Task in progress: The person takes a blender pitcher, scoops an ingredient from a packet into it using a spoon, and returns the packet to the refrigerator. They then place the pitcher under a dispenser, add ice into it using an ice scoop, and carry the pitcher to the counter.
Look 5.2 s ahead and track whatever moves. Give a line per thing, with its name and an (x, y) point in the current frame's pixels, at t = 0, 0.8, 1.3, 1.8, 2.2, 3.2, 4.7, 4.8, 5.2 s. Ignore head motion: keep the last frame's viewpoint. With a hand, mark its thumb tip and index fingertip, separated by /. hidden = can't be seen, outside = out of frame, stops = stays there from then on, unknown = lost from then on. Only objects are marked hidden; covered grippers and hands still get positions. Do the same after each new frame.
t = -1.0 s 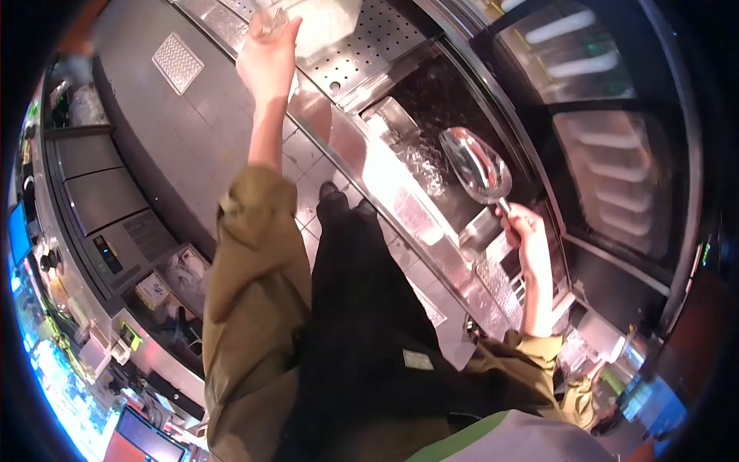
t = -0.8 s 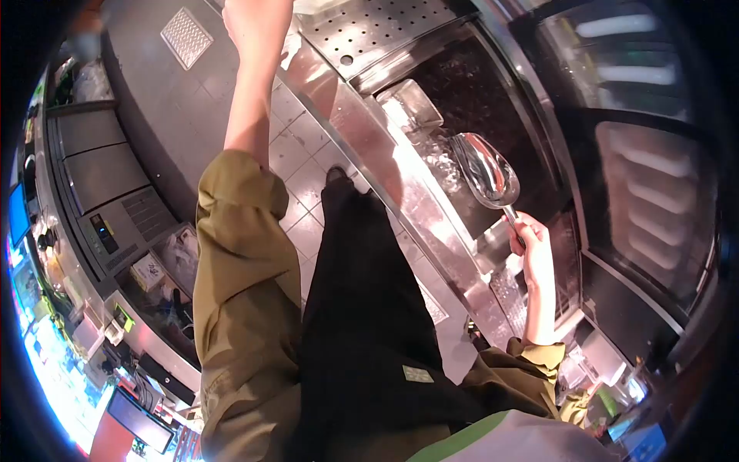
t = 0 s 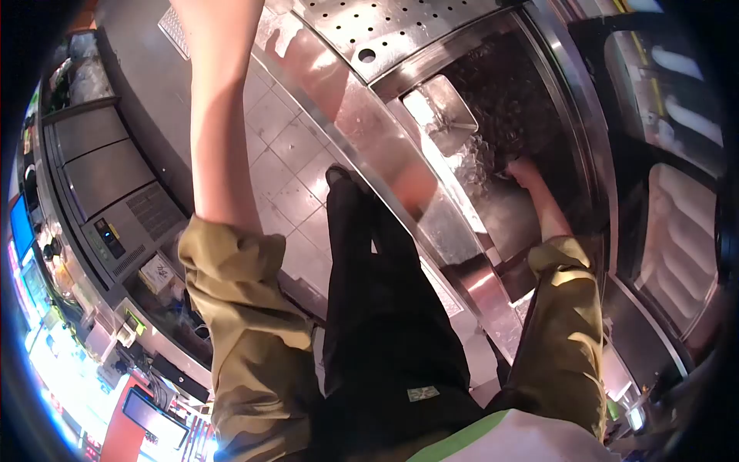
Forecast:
clear square blender pitcher: hidden hidden outside outside outside outside outside (463, 109) outside
metal ice scoop: (485, 165) (466, 119) (488, 106) (605, 131) hidden hidden hidden hidden hidden
stainless steel sliding ice bin lid: (520, 271) (520, 271) (520, 271) (520, 271) (520, 271) (520, 271) (582, 260) (580, 319) outside
left hand: outside outside outside outside outside outside outside (123, 119)/(142, 12) outside
right hand: (508, 161)/(509, 165) (475, 131)/(476, 124) (497, 146)/(490, 143) (622, 245)/(610, 210) unknown

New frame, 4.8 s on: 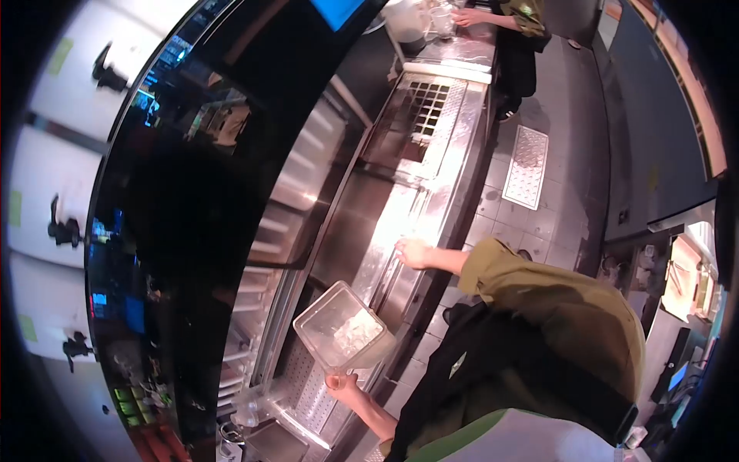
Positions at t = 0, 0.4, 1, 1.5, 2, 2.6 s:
clear square blender pitcher: (343, 330) (504, 181) (611, 50) outside outside outside
stainless steel sliding ice bin lid: (367, 237) (460, 176) hidden hidden hidden hidden
left hand: (355, 374)/(339, 370) (505, 236)/(488, 215) (597, 51)/(595, 46) (583, 4)/outside outside outside
right hand: (401, 257)/(401, 249) (546, 200)/(544, 195) (632, 160)/(631, 163) (641, 116)/(643, 121) outside outside

